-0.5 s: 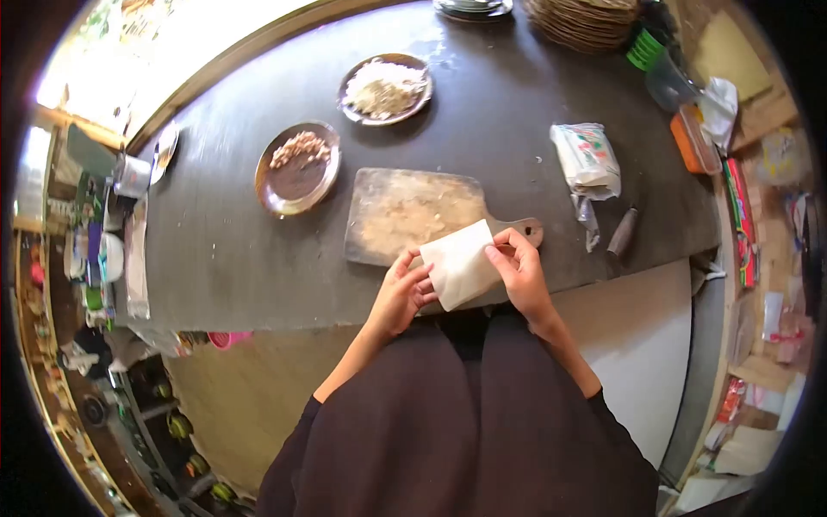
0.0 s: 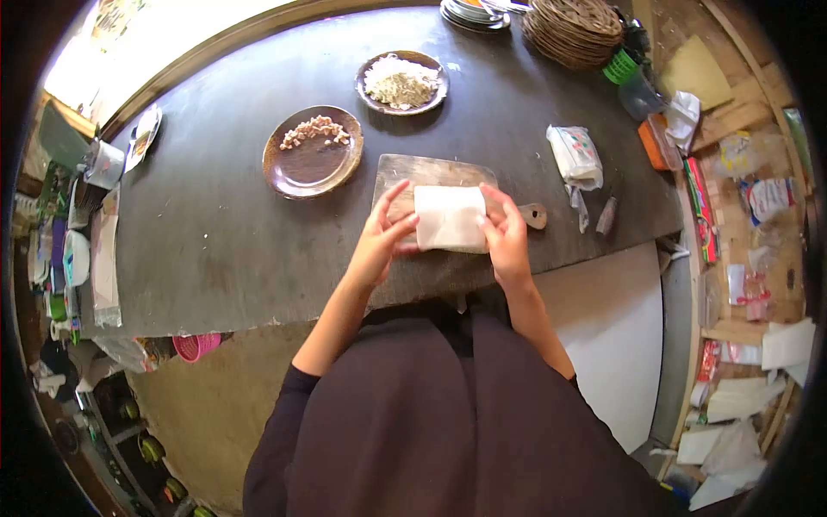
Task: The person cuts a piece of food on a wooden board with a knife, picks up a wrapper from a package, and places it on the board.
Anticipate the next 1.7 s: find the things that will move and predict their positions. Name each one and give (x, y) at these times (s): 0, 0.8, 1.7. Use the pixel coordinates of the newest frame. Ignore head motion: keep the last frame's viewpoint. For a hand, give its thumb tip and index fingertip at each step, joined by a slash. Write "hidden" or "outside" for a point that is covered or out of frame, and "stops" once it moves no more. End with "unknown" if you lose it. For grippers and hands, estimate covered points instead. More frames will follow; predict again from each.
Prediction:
left hand: (414, 217)/(403, 185) (381, 249)/(368, 218) (410, 231)/(409, 223)
right hand: (474, 219)/(479, 187) (473, 253)/(482, 235) (465, 259)/(475, 236)

